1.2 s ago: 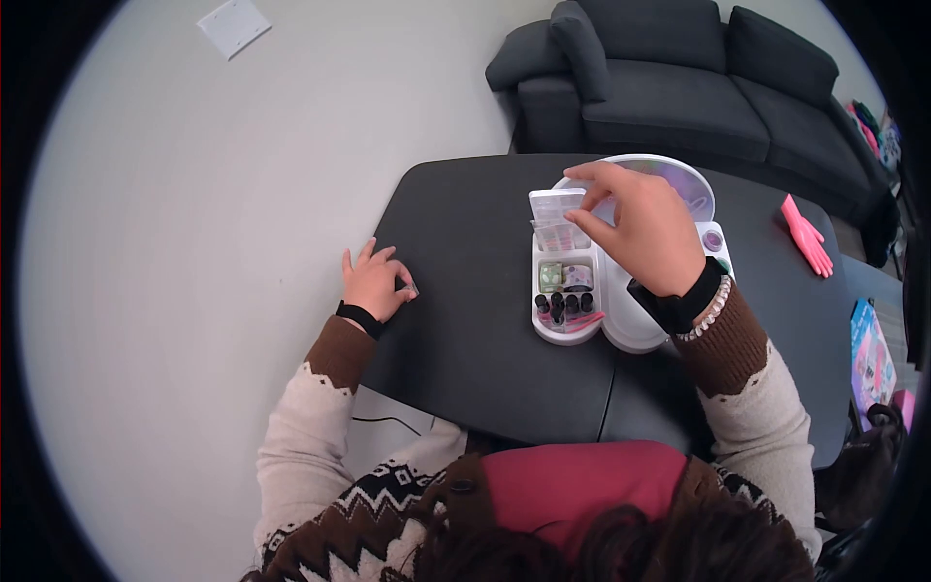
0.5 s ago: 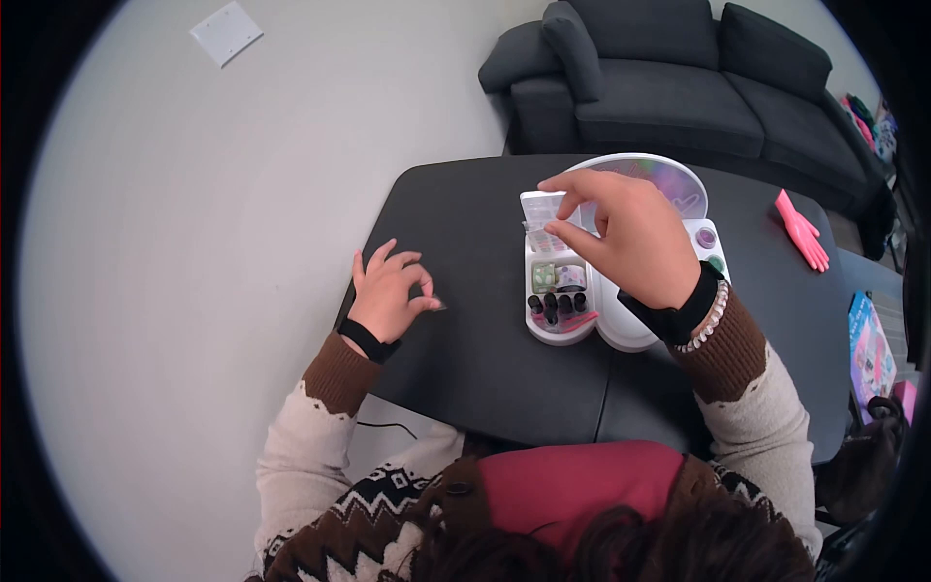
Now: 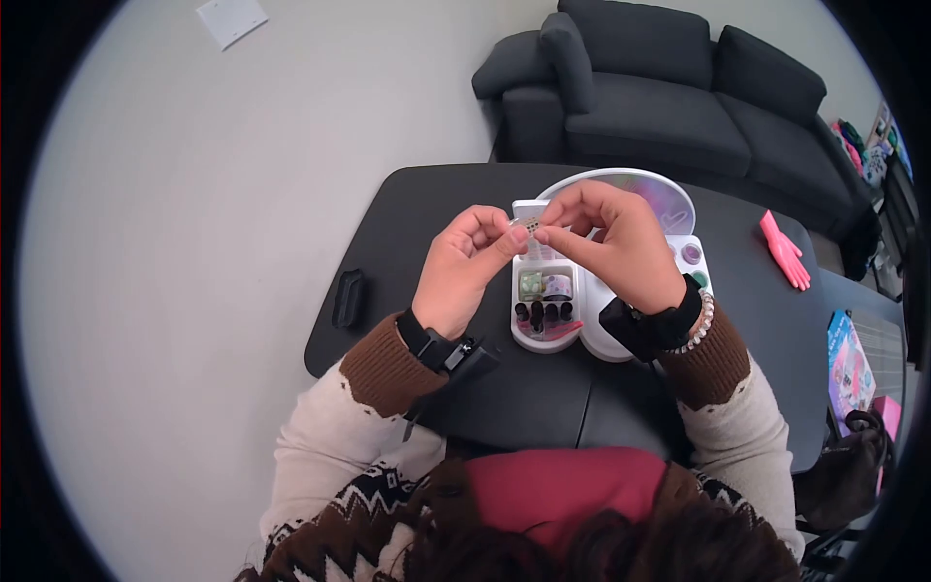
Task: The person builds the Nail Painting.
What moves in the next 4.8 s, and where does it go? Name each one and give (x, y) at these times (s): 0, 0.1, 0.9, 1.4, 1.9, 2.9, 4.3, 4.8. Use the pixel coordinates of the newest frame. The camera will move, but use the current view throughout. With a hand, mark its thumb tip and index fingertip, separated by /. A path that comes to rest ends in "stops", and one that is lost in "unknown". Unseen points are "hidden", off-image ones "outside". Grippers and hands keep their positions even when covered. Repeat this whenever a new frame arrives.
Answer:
pink plastic practice hand: (784, 252) (784, 252) (784, 252) (784, 252) (779, 244) (600, 263) (623, 282) (623, 282)
small clear strip of fake nails: (529, 228) (540, 224) (539, 248) (546, 252) stops
left hand: (520, 227)/(511, 227) (529, 230)/(520, 226) (516, 241)/(515, 232) (511, 250)/(510, 223) (511, 256)/(516, 237) (513, 255)/(513, 242) (482, 261)/(510, 256) (439, 251)/(463, 264)
right hand: (541, 237)/(545, 223) (553, 223)/(559, 208) (574, 252)/(573, 254) (781, 249)/(795, 217) (778, 256)/(795, 223) (609, 296)/(624, 240) (730, 272)/(711, 262) (779, 292)/(756, 297)

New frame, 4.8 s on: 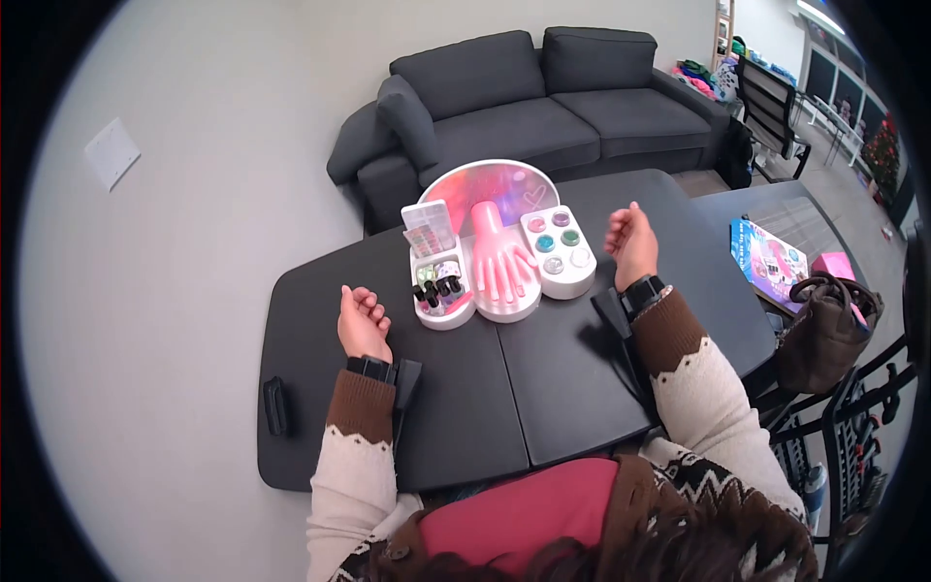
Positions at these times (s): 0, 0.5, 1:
left hand: (344, 281)/(366, 287) (355, 280)/(358, 315) (358, 281)/(360, 315)

